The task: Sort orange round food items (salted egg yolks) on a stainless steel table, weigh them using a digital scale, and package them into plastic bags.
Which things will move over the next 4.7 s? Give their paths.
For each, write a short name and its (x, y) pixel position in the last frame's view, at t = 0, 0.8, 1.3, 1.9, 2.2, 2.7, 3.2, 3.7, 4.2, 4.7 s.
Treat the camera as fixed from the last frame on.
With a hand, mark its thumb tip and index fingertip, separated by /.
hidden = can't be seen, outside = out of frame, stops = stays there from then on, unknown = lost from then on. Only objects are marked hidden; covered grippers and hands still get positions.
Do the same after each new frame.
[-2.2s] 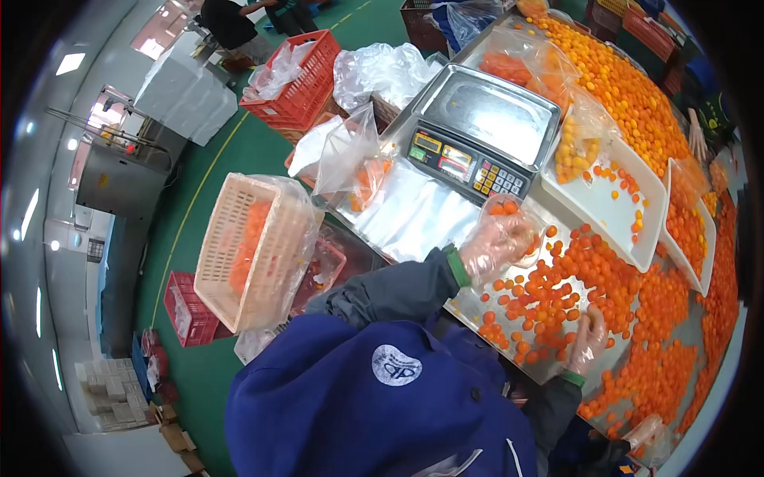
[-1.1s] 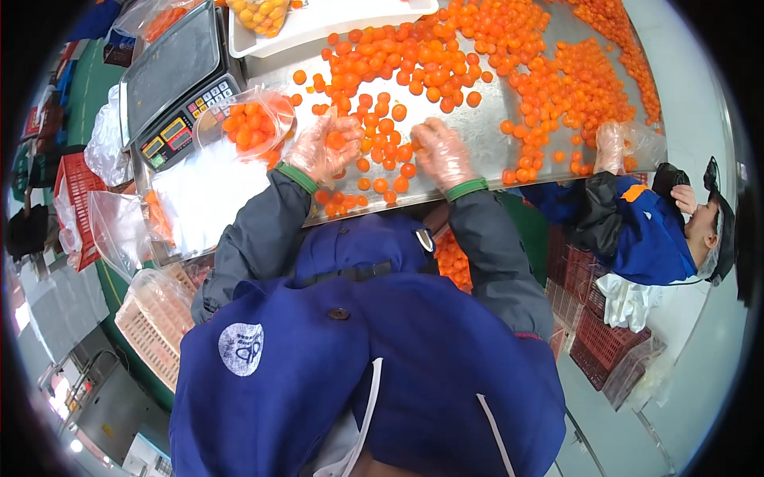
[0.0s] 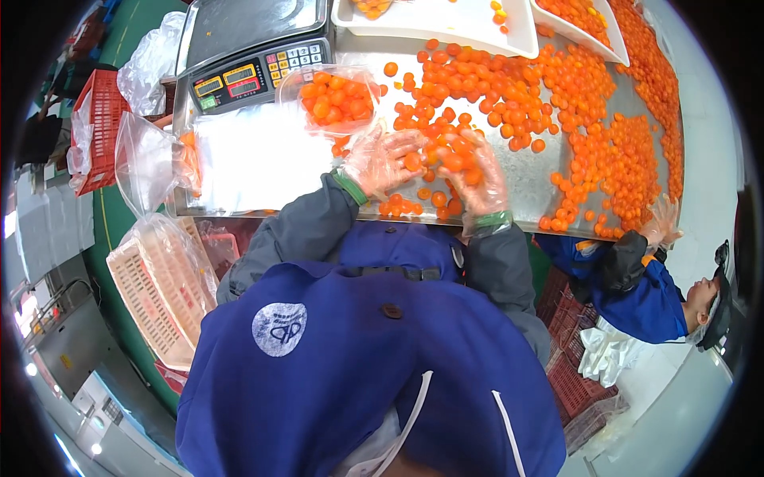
handful of orange egg yolks: hidden hidden hidden (389, 157) (393, 157) (407, 182) (406, 184) (368, 166) (373, 164) hidden
handful of orange egg yolks: hidden hidden hidden hidden (449, 179) (439, 170) (435, 171) (345, 97) hidden hidden
left hand: (378, 119)/(415, 134) (319, 88)/(322, 63) (426, 167)/(423, 162) (394, 143)/(400, 153) (367, 125)/(404, 140) (416, 166)/(418, 158) (413, 166)/(414, 164) (340, 134)/(377, 136) (356, 151)/(382, 159) (365, 156)/(360, 170)
right hand: (476, 150)/(463, 131) (470, 172)/(472, 167) (471, 189)/(472, 179) (436, 200)/(438, 194) (457, 184)/(444, 171) (430, 175)/(434, 157) (426, 179)/(429, 158) (352, 97)/(351, 73) (503, 182)/(503, 176) (455, 201)/(463, 198)

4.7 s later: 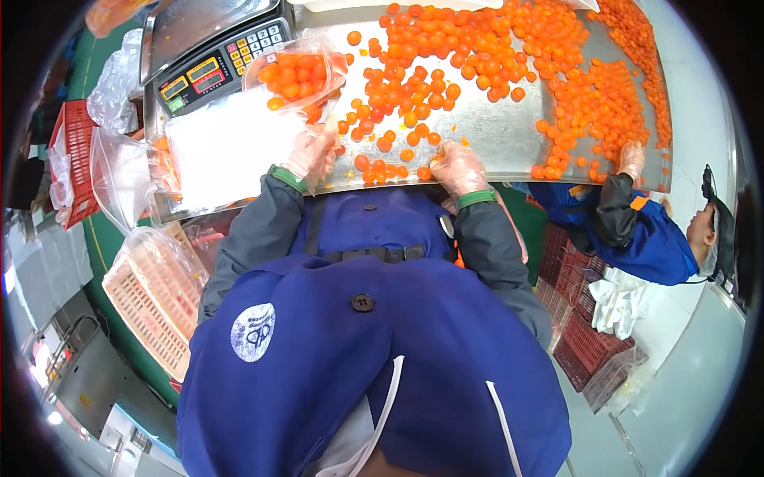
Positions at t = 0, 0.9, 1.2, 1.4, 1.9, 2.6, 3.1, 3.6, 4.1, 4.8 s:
handful of orange egg yolks: hidden hidden hidden hidden hidden hidden (386, 114) (389, 120) (305, 103) hidden
left hand: (336, 127)/(333, 142) (307, 60)/(314, 53) (379, 102)/(379, 101) (374, 117)/(368, 121) (390, 98)/(386, 99) (423, 95)/(418, 94) (379, 89)/(401, 98) (377, 97)/(406, 99) (301, 90)/(318, 78) (325, 90)/(326, 67)
right hand: (439, 159)/(447, 155) (397, 93)/(395, 90) (431, 87)/(431, 85) (433, 88)/(432, 85) (425, 95)/(429, 95) (456, 89)/(458, 89) (450, 106)/(437, 95) (456, 73)/(449, 61) (454, 120)/(447, 119) outside

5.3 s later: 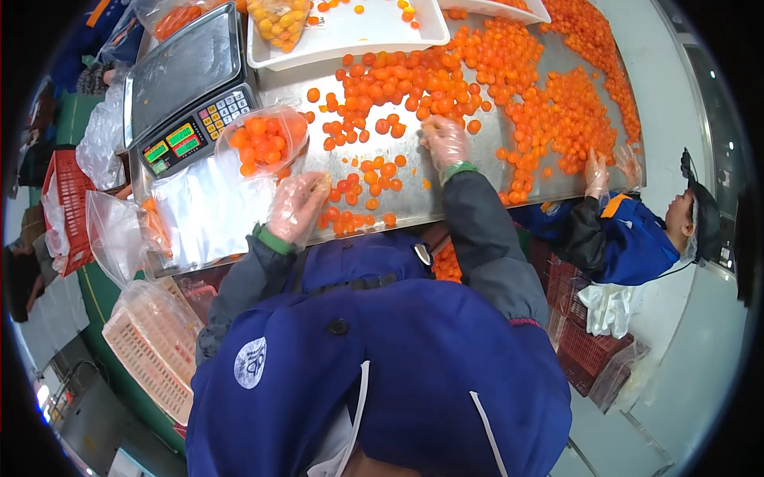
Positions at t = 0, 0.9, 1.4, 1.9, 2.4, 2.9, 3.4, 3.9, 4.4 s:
handful of orange egg yolks: hidden hidden hidden (396, 128) (375, 141) (352, 172) (243, 166) hidden hidden
handful of orange egg yolks: hidden hidden hidden hidden hidden (404, 157) (315, 157) hidden hidden
left hand: (322, 188)/(325, 180) (401, 107)/(398, 101) (413, 122)/(411, 116) (407, 112)/(413, 120) (358, 108)/(390, 117) (354, 149)/(363, 162) (225, 151)/(245, 140) (229, 167)/(221, 163) (218, 142)/(223, 161)
right hand: (423, 126)/(422, 130) (434, 109)/(438, 103) (454, 109)/(450, 108) (432, 115)/(434, 111) (426, 137)/(424, 130) (411, 150)/(399, 139) (342, 114)/(304, 122) (305, 123)/(320, 104) (287, 93)/(288, 100)

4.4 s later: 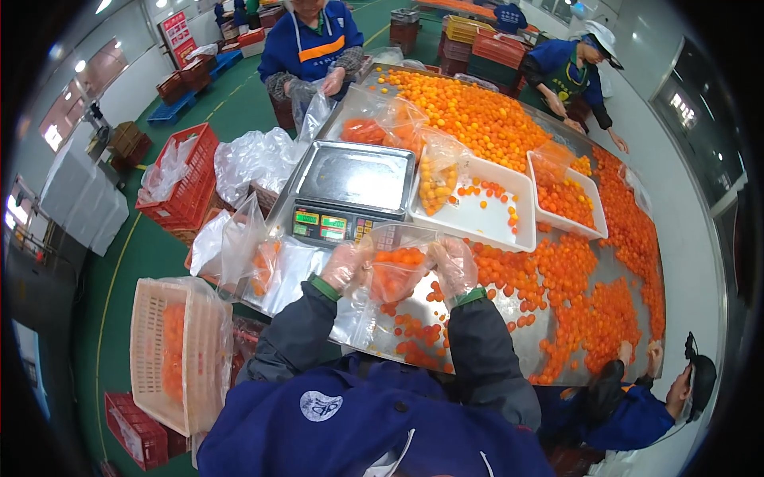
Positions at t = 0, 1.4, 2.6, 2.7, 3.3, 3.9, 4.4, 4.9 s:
handful of orange egg yolks: hidden hidden hidden hidden hidden (497, 309) (475, 317) hidden
left hand: (373, 249)/(368, 263) (469, 327)/(454, 329) (509, 325)/(502, 325) (508, 330)/(502, 329) (512, 307)/(508, 305) (502, 290)/(511, 298) (477, 303)/(488, 307) (382, 255)/(386, 244)
right hand: (433, 247)/(430, 251) (521, 325)/(522, 326) (527, 310)/(532, 310) (528, 312)/(532, 311) (530, 307)/(529, 305) (545, 298)/(535, 289) (525, 296)/(527, 292) (541, 300)/(540, 295)

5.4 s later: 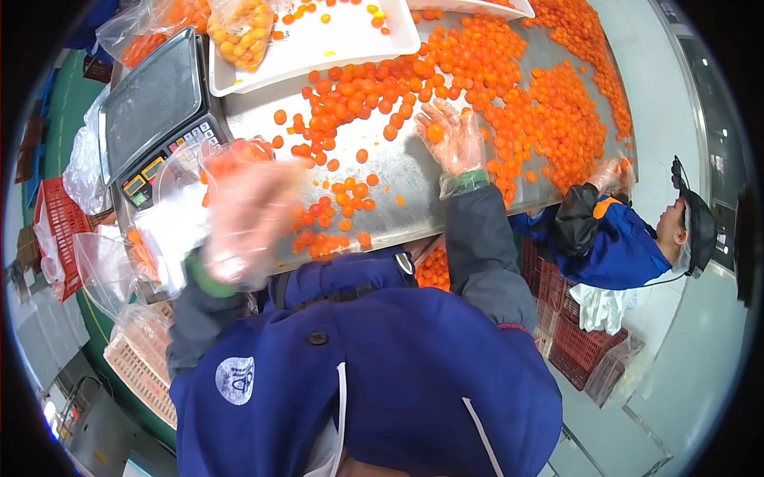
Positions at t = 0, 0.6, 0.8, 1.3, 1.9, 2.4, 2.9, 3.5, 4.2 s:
handful of orange egg yolks: hidden hidden hidden hidden (365, 141) (344, 160) hidden hidden hidden
handful of orange egg yolks: hidden hidden hidden hidden hidden (399, 136) (364, 161) (294, 152) hidden
left hand: (296, 200)/(299, 170) (364, 118)/(362, 138) (378, 107)/(377, 114) (379, 133)/(372, 131) (367, 126)/(378, 127) (336, 138)/(354, 137) (334, 153)/(345, 141) (193, 221)/(180, 192) (188, 253)/(171, 222)
right hand: (473, 108)/(436, 101) (437, 127)/(438, 119) (420, 120)/(417, 111) (431, 117)/(429, 113) (383, 109)/(381, 100) (397, 125)/(389, 123) (383, 146)/(358, 137) (326, 121)/(290, 116) (382, 191)/(381, 191)

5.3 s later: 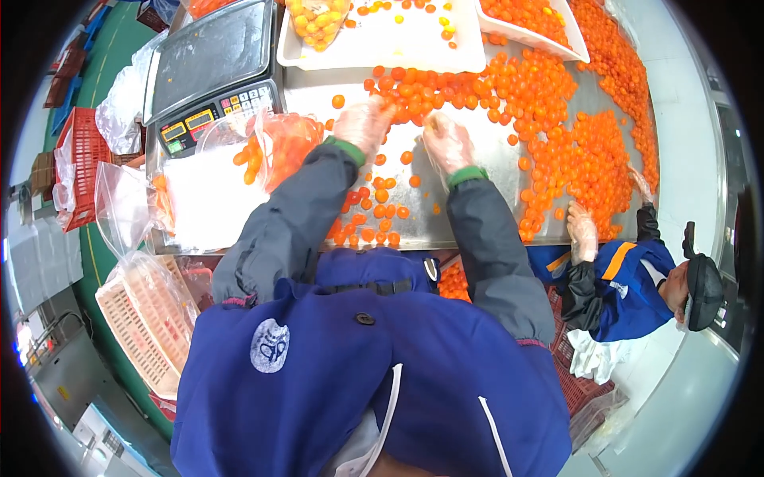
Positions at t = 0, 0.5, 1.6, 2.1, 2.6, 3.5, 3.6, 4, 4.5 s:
handful of orange egg yolks: hidden (382, 122) (379, 182) (323, 215) (251, 181) hidden hidden hidden hidden
handful of orange egg yolks: hidden (451, 126) (431, 156) (420, 179) hidden hidden hidden hidden hidden
orange egg yolk: hidden hidden hidden hidden hidden hidden (413, 136) (430, 143) hidden
left hand: (385, 114)/(383, 116) (384, 130)/(381, 133) (387, 165)/(391, 164) (318, 197)/(330, 189) (276, 186)/(288, 175) (290, 180)/(299, 159) (339, 178)/(353, 163) (398, 135)/(392, 133) (375, 119)/(383, 130)
right hand: (422, 131)/(423, 127) (442, 129)/(440, 129) (435, 137)/(416, 131) (431, 158)/(410, 154) (474, 267)/(469, 262) (408, 129)/(408, 131) (414, 129)/(411, 135) (447, 132)/(426, 134) (415, 129)/(417, 127)

